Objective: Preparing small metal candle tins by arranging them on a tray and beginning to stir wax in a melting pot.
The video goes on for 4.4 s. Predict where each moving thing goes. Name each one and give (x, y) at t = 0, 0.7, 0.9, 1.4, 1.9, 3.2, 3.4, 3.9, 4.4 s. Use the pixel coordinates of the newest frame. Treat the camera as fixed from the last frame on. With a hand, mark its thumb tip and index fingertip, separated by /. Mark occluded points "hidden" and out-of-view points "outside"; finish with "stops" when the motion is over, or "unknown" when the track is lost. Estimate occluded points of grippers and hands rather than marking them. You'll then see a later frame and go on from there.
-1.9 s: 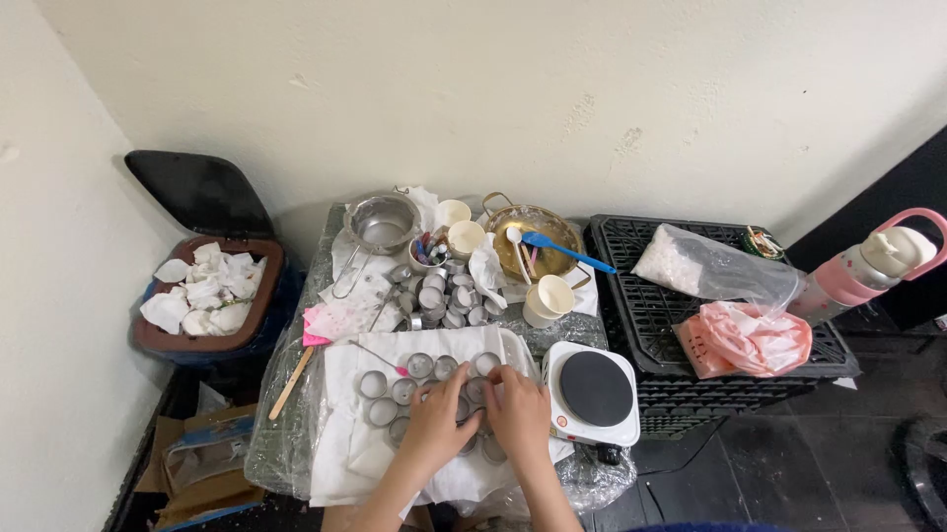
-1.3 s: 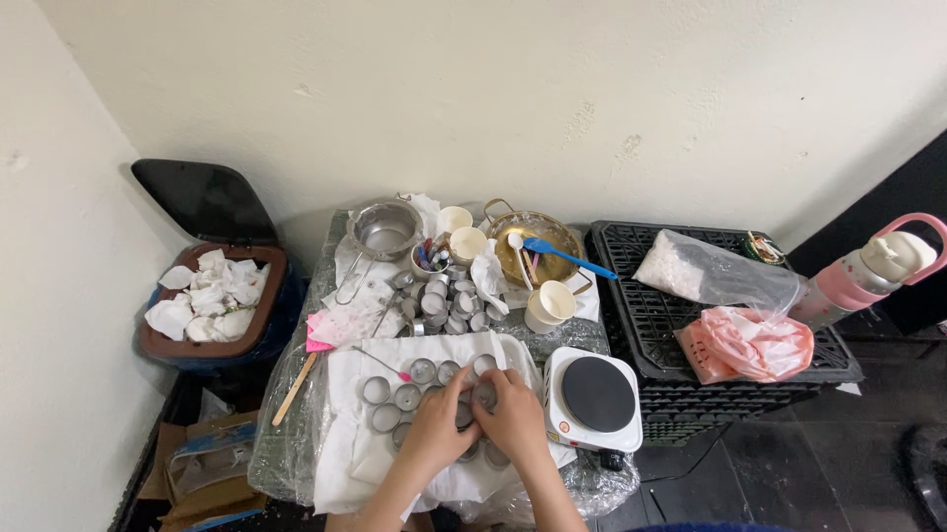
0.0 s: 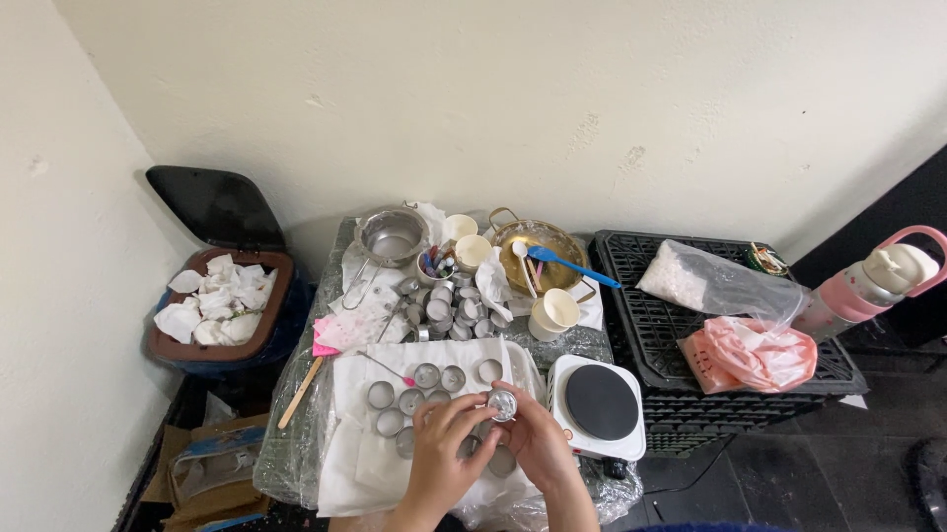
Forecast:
small metal candle tin: (502, 403) (490, 400) (487, 399) (475, 400) stops
small metal candle tin: (502, 461) (502, 461) (502, 461) (502, 461) (502, 461) (500, 446) (501, 443) (492, 457) (486, 448)
left hand: (497, 434)/(491, 410) (490, 476)/(477, 420) (490, 481)/(478, 424) (486, 468)/(480, 455) (486, 465)/(489, 448) (466, 472)/(458, 458) (463, 468)/(457, 447) (482, 472)/(468, 421) (480, 466)/(469, 415)
right hand: (524, 396)/(496, 386) (485, 408)/(493, 382) (487, 400)/(492, 377) (482, 387)/(490, 373) (488, 394)/(491, 369) (507, 434)/(497, 420) (509, 434)/(508, 405) (501, 448)/(497, 425) (496, 436)/(499, 430)

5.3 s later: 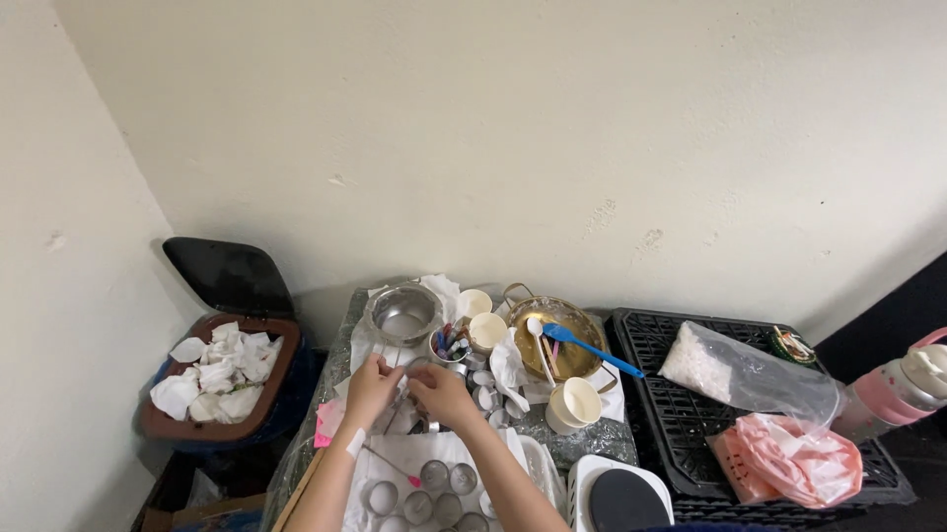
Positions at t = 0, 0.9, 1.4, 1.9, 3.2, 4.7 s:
steel melting pot with wire handle: (404, 313) (541, 451) (633, 502) (698, 523) outside outside
blue silicone spatula: (590, 349) (590, 349) (590, 349) (590, 349) (590, 349) (560, 350)
left hand: (401, 368)/(384, 371) outside outside/(523, 531) (567, 494)/(554, 460) (545, 469)/(544, 434) outside
right hand: (411, 384)/(412, 373) (579, 479)/(578, 447) (636, 523)/(638, 502) outside/(680, 522) outside (597, 359)/(602, 358)

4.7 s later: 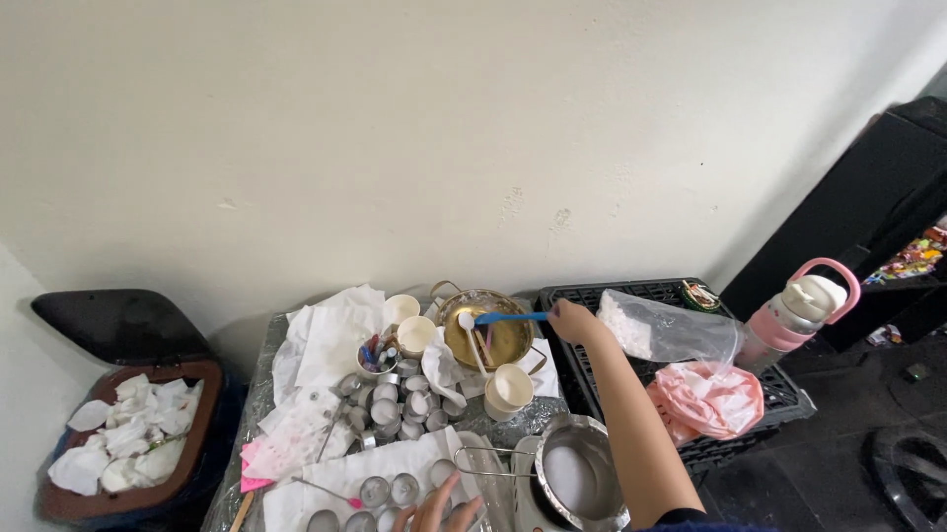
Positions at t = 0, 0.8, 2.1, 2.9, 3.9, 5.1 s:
blue silicone spatula: (516, 316) (636, 404) (479, 461) (488, 491) (488, 475) (529, 463)
left hand: (464, 519)/(473, 497) (445, 504)/(441, 459) (482, 490)/(493, 459) (493, 516)/(490, 501) (494, 497)/(500, 501) (536, 476)/(531, 464)
right hand: (552, 322)/(557, 322) (732, 448)/(692, 448) (480, 485)/(486, 428) (484, 511)/(478, 470) (607, 415)/(605, 394) (532, 437)/(520, 430)

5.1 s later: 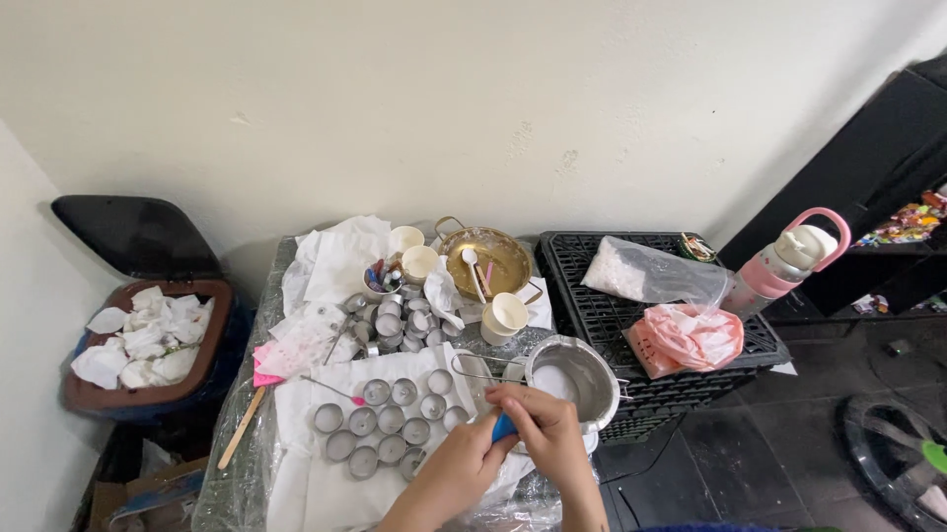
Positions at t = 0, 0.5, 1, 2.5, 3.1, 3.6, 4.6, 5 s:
blue silicone spatula: (502, 430) (522, 407) (543, 384) (537, 393) (525, 395) (523, 401) (524, 398) (529, 396)
left hand: (511, 439)/(507, 427) (527, 398)/(534, 417) (554, 388)/(551, 354) (556, 398)/(559, 352) (547, 397)/(552, 357) (555, 408)/(564, 369) (548, 399)/(548, 358) (556, 397)/(562, 358)
right hand: (507, 402)/(495, 395) (575, 374)/(573, 356) (581, 385)/(575, 373) (581, 387)/(587, 371) (553, 393)/(567, 354) (559, 395)/(562, 369) (562, 379)/(567, 365) (572, 373)/(578, 363)

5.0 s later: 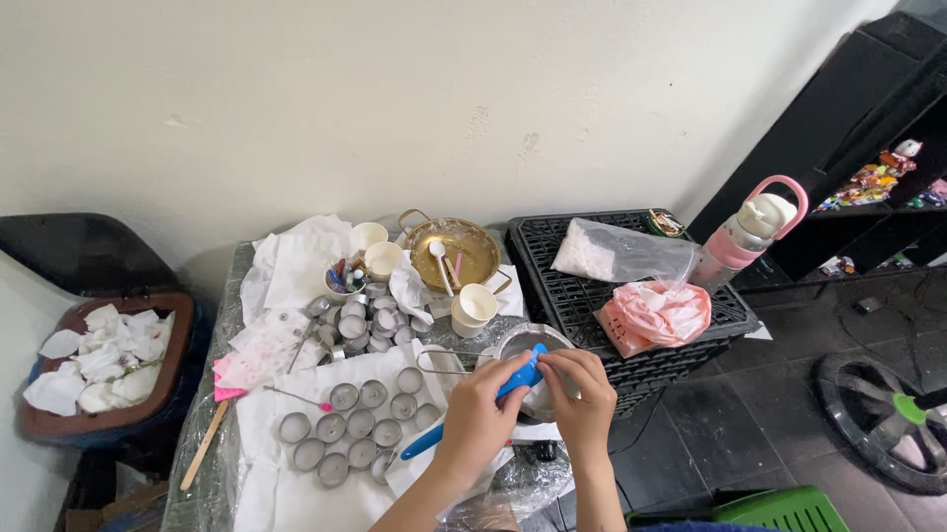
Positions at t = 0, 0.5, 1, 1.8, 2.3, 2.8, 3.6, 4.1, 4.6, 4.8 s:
left hand: (527, 391)/(530, 352) (519, 388)/(513, 347) (517, 389)/(511, 348) (524, 388)/(523, 351) (526, 386)/(519, 346) (517, 386)/(514, 346) (514, 385)/(509, 346) (520, 390)/(521, 353) (511, 381)/(506, 343) (513, 387)/(512, 348)
right hand: (543, 365)/(547, 355) (573, 362)/(572, 352) (565, 365)/(566, 357) (546, 371)/(551, 364) (552, 364)/(554, 360) (539, 364)/(544, 359) (564, 371)/(556, 364) (546, 381)/(547, 360) (550, 371)/(551, 354) (538, 375)/(544, 352)

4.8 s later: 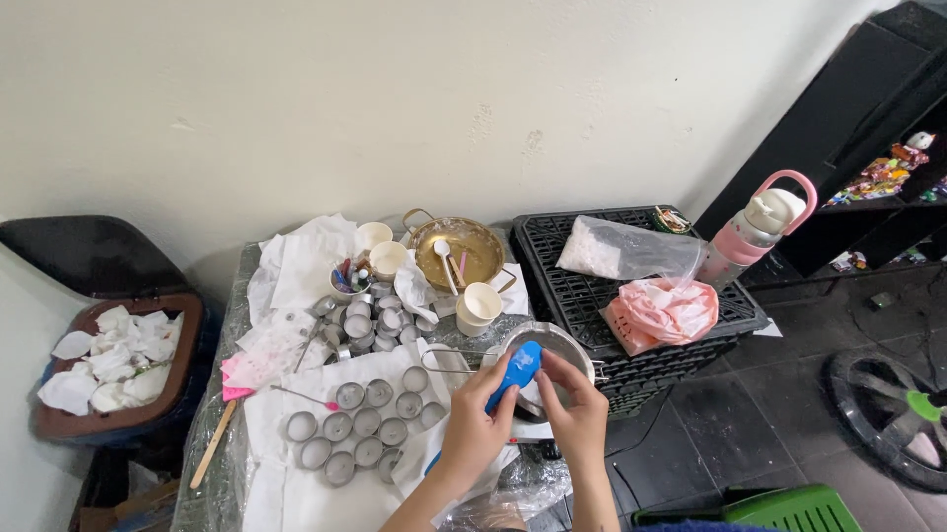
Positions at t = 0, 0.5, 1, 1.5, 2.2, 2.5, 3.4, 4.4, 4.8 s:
blue silicone spatula: (500, 392) (510, 398) (507, 391) (508, 402) (508, 406) (511, 403) (497, 413) stops
left hand: (514, 388)/(512, 348) (529, 399)/(528, 354) (517, 388)/(512, 344) (528, 401)/(526, 367) (530, 402)/(527, 377) (532, 401)/(526, 377) (536, 427)/(535, 398) (524, 435)/(517, 405) (521, 426)/(518, 403)
right hand: (539, 376)/(546, 352) (554, 377)/(550, 360) (573, 373)/(570, 357) (530, 389)/(537, 356) (539, 374)/(539, 364) (544, 362)/(548, 359) (540, 405)/(538, 384) (538, 408)/(534, 394) (539, 383)/(534, 376)

